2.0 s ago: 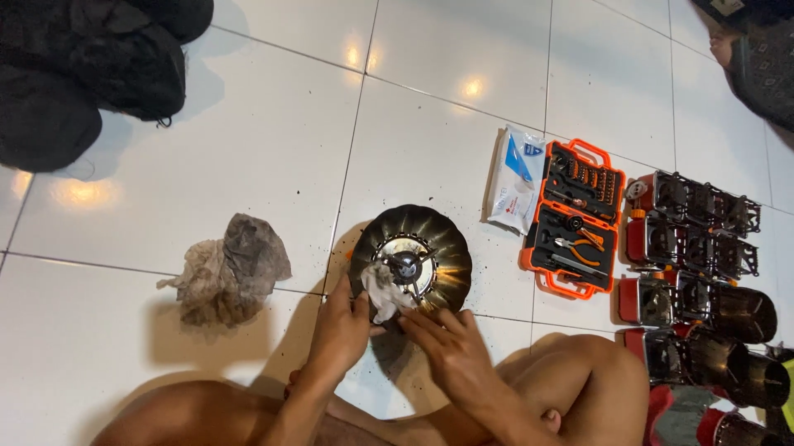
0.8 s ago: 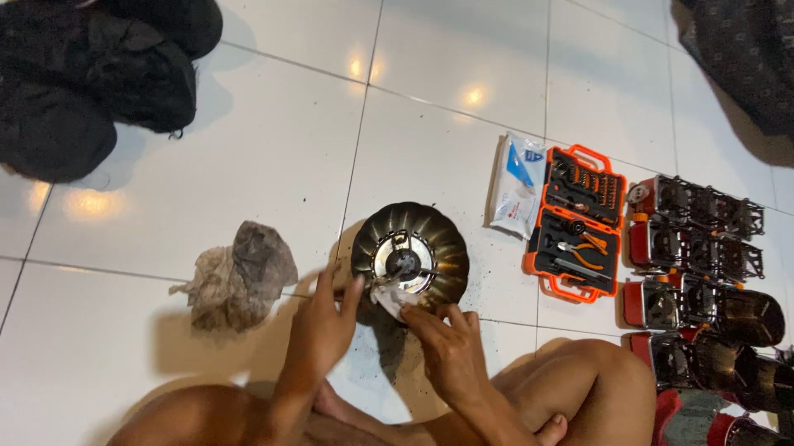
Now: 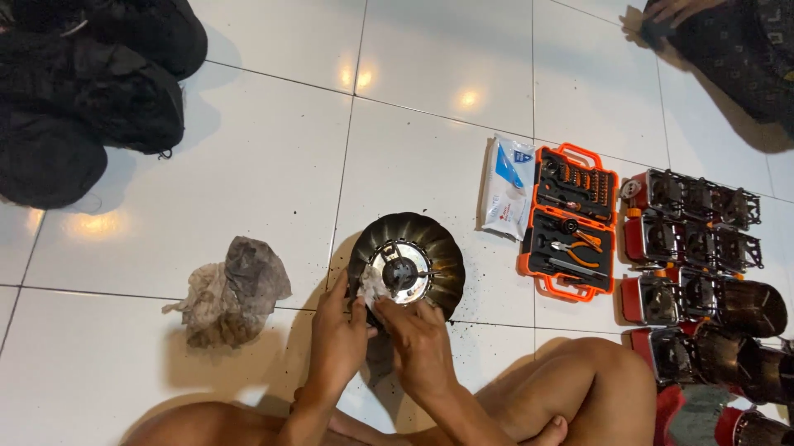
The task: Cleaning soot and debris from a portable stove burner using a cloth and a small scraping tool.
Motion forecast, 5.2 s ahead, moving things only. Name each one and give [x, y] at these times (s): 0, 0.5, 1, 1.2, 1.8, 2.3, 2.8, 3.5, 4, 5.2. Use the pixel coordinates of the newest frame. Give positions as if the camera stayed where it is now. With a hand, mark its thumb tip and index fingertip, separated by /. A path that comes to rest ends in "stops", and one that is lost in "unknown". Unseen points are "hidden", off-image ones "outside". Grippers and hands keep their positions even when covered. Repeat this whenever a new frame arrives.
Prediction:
small white cleaning wipe: [372, 287] [376, 282] [385, 285] [387, 291] [394, 302] [398, 297] [395, 289] [382, 293] [394, 287] [415, 290]
left hand: [361, 297]/[348, 268] [368, 304]/[352, 277] [366, 292]/[357, 280] [363, 276]/[356, 254] [370, 306]/[359, 269] [370, 278]/[358, 269] [368, 286]/[365, 262] [373, 298]/[362, 270] stops
right hand: [398, 326]/[379, 305] [400, 327]/[383, 297] [406, 318]/[394, 295] [419, 328]/[404, 308] [417, 335]/[401, 313] [435, 337]/[423, 315] [410, 328]/[393, 304] [408, 327]/[394, 306] [420, 334]/[403, 310] [441, 318]/[424, 308]

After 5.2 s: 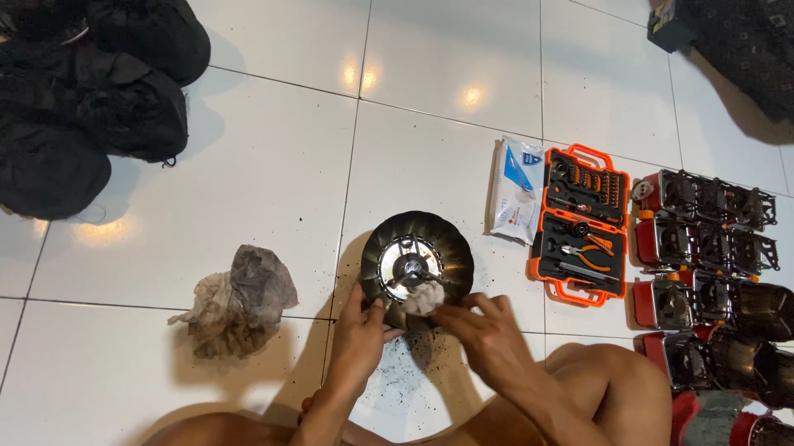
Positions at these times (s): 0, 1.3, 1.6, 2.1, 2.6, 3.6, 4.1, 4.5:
small white cleaning wipe: [423, 299] [431, 290] [428, 296] [429, 294] [420, 300] [382, 300] [377, 296] [386, 311]
left hand: [378, 303]/[368, 274] [379, 310]/[376, 279] [381, 311]/[378, 280] [381, 309]/[375, 279] [380, 311]/[373, 281] [363, 277]/[362, 250] stops
right hand: [449, 326]/[432, 316] [445, 320]/[424, 302] [446, 324]/[422, 316] [456, 320]/[442, 305] [451, 324]/[429, 313] [426, 340]/[404, 325] [406, 343]/[390, 318] [423, 347]/[403, 328]

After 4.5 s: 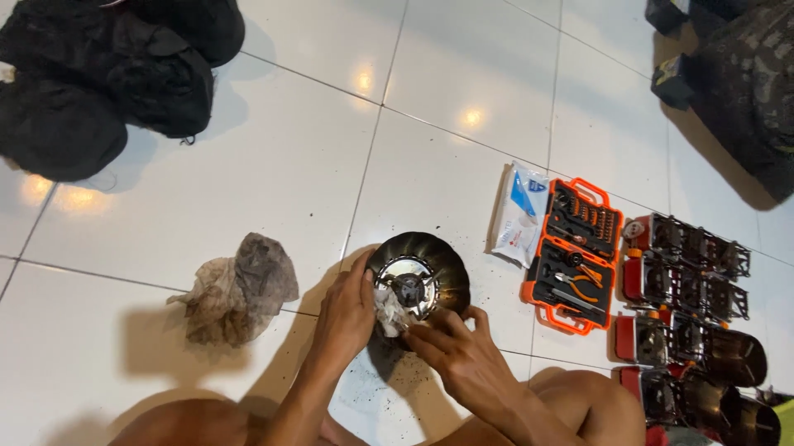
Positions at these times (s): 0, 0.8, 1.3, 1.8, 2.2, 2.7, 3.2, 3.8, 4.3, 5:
round camping stove with fluted windshield: [416, 286] [419, 292] [424, 291] [419, 286] [422, 300] [425, 291] [425, 293] [424, 303] [425, 308] [421, 302]
small white cleaning wipe: [391, 312] [387, 312] [389, 293] [392, 311] [401, 335] [393, 304] [393, 315] [426, 334] [421, 339] [426, 325]
left hand: [367, 276]/[372, 250] [368, 280]/[376, 255] [371, 281]/[377, 255] [372, 280]/[374, 254] [372, 282]/[378, 259] [375, 287]/[376, 262] [376, 287]/[381, 259] [382, 302]/[376, 301] [380, 280]/[385, 273] [370, 306]/[370, 302]
right hand: [423, 352]/[406, 331] [418, 348]/[405, 330] [412, 340]/[399, 322] [417, 350]/[401, 331] [437, 373]/[425, 357] [413, 353]/[402, 333] [421, 355]/[405, 337] [486, 380]/[476, 362] [442, 377]/[427, 349] [433, 363]/[421, 337]

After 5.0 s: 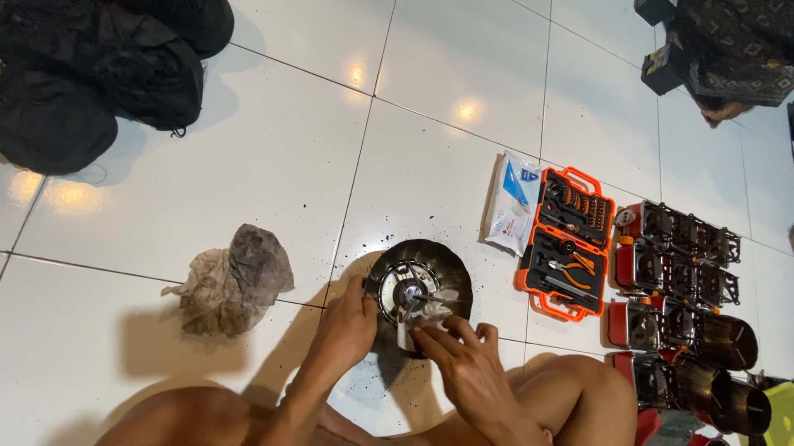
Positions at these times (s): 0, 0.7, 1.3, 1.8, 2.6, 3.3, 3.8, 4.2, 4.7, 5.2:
round camping stove with fluted windshield: [418, 296] [426, 302] [430, 302] [429, 299] [432, 302] [431, 299] [430, 305] [433, 302] [435, 294] [431, 300]
small white cleaning wipe: [423, 318] [435, 317] [440, 323] [412, 331] [404, 305] [398, 300] [404, 328] [407, 323] [408, 301] [409, 321]
left hand: [367, 300]/[367, 296] [389, 327]/[376, 322] [388, 285]/[386, 292] [383, 286]/[389, 297] [384, 296]/[382, 276] [382, 299]/[387, 278] [384, 304]/[389, 279] [385, 308]/[385, 278] stops
right hand: [430, 356]/[419, 331] [419, 372]/[413, 347] [482, 363]/[475, 336] [431, 377]/[421, 351] [431, 351]/[419, 324] [418, 345]/[407, 321] [426, 371]/[412, 352] [429, 371]/[415, 347] [417, 347]/[412, 320] [420, 365]/[410, 338]

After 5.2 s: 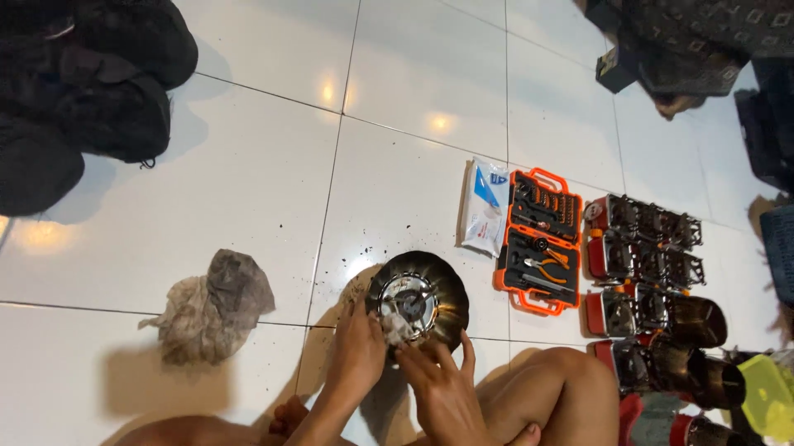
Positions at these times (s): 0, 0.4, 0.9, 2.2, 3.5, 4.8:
small white cleaning wipe: [396, 327] [393, 327] [414, 338] [426, 319] [434, 305] [432, 309]
left hand: [372, 318]/[368, 292] [370, 315]/[372, 300] [381, 334]/[371, 315] [376, 324]/[378, 313] [375, 323]/[378, 323] [376, 322]/[378, 311]
right hand: [410, 370]/[398, 344] [415, 372]/[400, 351] [449, 369]/[433, 343] [440, 360]/[422, 334] [461, 305]/[457, 301] [461, 315]/[457, 306]

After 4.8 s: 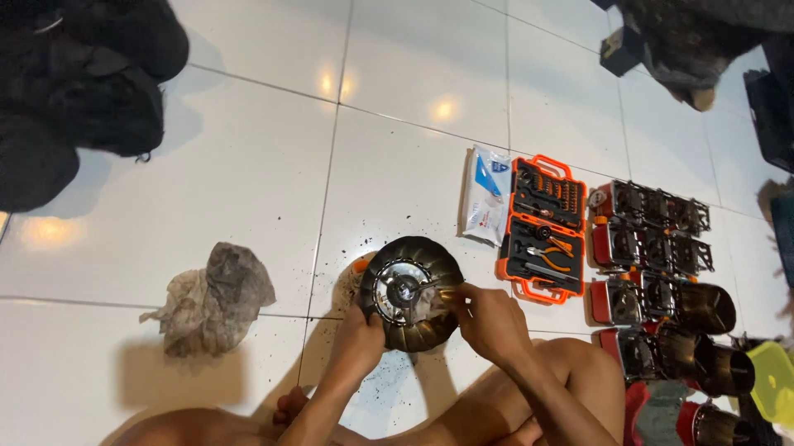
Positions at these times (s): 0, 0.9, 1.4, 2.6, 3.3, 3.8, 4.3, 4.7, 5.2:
small white cleaning wipe: [428, 304] [423, 299] [421, 298] [419, 311] [420, 320] [406, 322] [398, 314] [400, 325] [400, 310]
thin metal scraping tool: [449, 295] hidden hidden hidden [426, 313] [421, 314] hidden hidden hidden
left hand: [373, 317]/[374, 306] [372, 316]/[373, 299] [371, 314]/[376, 316] [363, 292]/[365, 274] [366, 292]/[363, 272] [372, 308]/[363, 276] [374, 312]/[369, 278] [373, 311]/[374, 279] [372, 314]/[372, 285]
right hand: [457, 308]/[454, 300] [436, 307]/[433, 311] [435, 304]/[434, 305] [436, 322]/[433, 320] [442, 343]/[437, 341] [423, 346]/[423, 345] [409, 324]/[415, 326] [410, 329]/[415, 339] [420, 325]/[418, 324]

